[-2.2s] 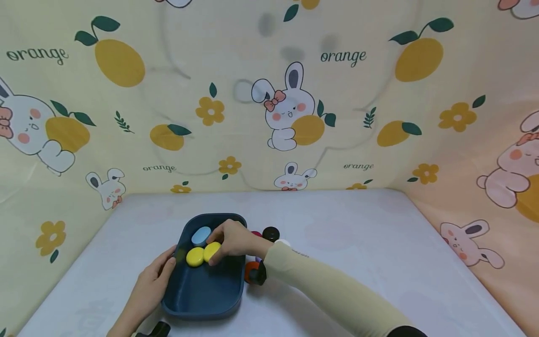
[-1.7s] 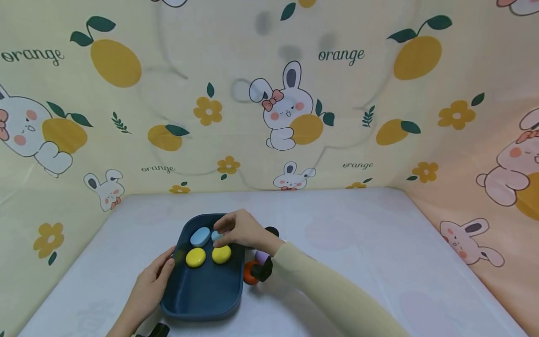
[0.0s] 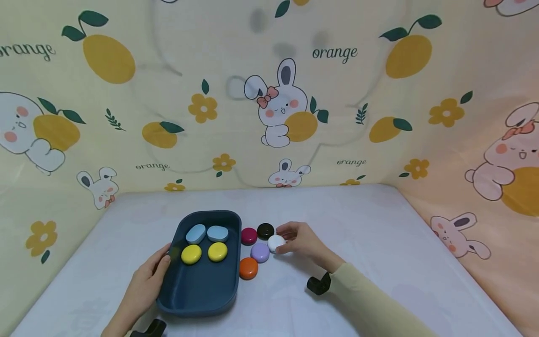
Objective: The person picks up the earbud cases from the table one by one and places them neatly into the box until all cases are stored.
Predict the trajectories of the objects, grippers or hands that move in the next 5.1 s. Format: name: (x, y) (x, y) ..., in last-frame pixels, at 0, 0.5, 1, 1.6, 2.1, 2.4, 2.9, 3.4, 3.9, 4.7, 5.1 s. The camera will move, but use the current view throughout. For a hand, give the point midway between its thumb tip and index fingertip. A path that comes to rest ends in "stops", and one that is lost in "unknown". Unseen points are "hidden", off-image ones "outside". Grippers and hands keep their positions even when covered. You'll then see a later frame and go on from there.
white earbud case: (276, 243) (276, 244) (277, 245) (273, 235) (264, 221) (260, 218) (242, 222) (214, 238) (197, 261) (187, 276) (187, 274)
right hand: (280, 241) (280, 245) (280, 245) (277, 238) (267, 222) (264, 218) (246, 223) (219, 238) (202, 261) (198, 265) (216, 232)

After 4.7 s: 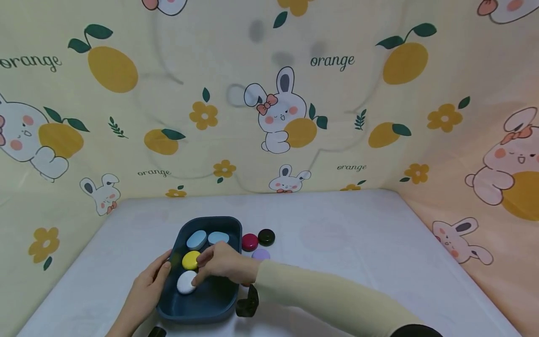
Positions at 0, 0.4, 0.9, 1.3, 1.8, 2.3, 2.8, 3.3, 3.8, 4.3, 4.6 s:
right hand: (198, 270) (216, 237) (248, 231) (265, 233) (275, 237) (272, 243) (270, 242) (267, 244) (266, 251) (266, 257) (265, 257)

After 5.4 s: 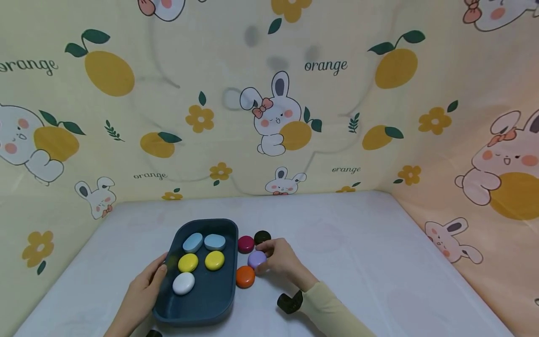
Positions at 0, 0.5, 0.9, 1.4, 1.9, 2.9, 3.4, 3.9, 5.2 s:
light purple earbud case: (257, 260) (261, 249) (247, 235) (209, 261) (201, 275) (203, 280) stops
right hand: (259, 260) (264, 248) (250, 234) (213, 260) (204, 274) (211, 251) (247, 231) (256, 248) (249, 267)

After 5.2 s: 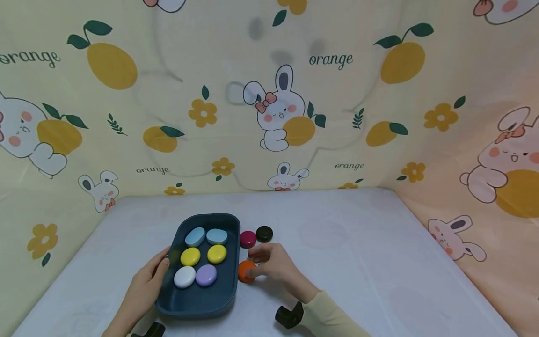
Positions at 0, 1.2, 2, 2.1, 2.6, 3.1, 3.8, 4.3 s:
orange earbud case: (247, 271) (248, 269) (255, 251) (255, 249) (245, 244) (218, 254) (188, 285) (182, 293)
right hand: (251, 262) (250, 267) (258, 249) (257, 248) (247, 243) (222, 254) (191, 283) (185, 291)

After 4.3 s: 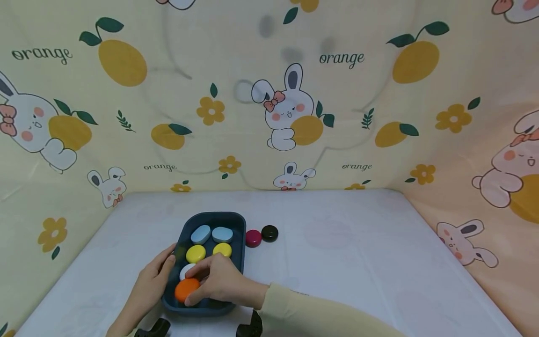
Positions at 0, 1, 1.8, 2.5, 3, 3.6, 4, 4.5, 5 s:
orange earbud case: (187, 290) (194, 300) stops
black earbud case: (269, 233) (269, 233) (269, 233) (269, 234) (269, 233) (270, 233) (272, 227) (262, 224) (222, 263)
right hand: (191, 288) (257, 221) (276, 218) (273, 227) (272, 229) (274, 230) (276, 226) (265, 222) (226, 260)

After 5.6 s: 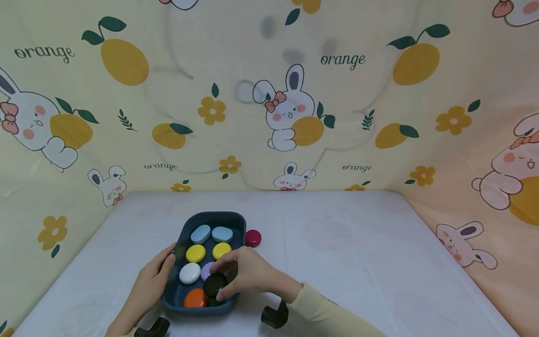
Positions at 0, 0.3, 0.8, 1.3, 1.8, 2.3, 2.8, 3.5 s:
black earbud case: (216, 286) (223, 295) stops
magenta earbud case: (253, 238) (253, 238) (253, 238) (253, 238) (253, 237) (254, 238) (254, 238) (261, 228)
right hand: (218, 282) (219, 276) (251, 223) (264, 220) (257, 229) (256, 234) (256, 235) (263, 224)

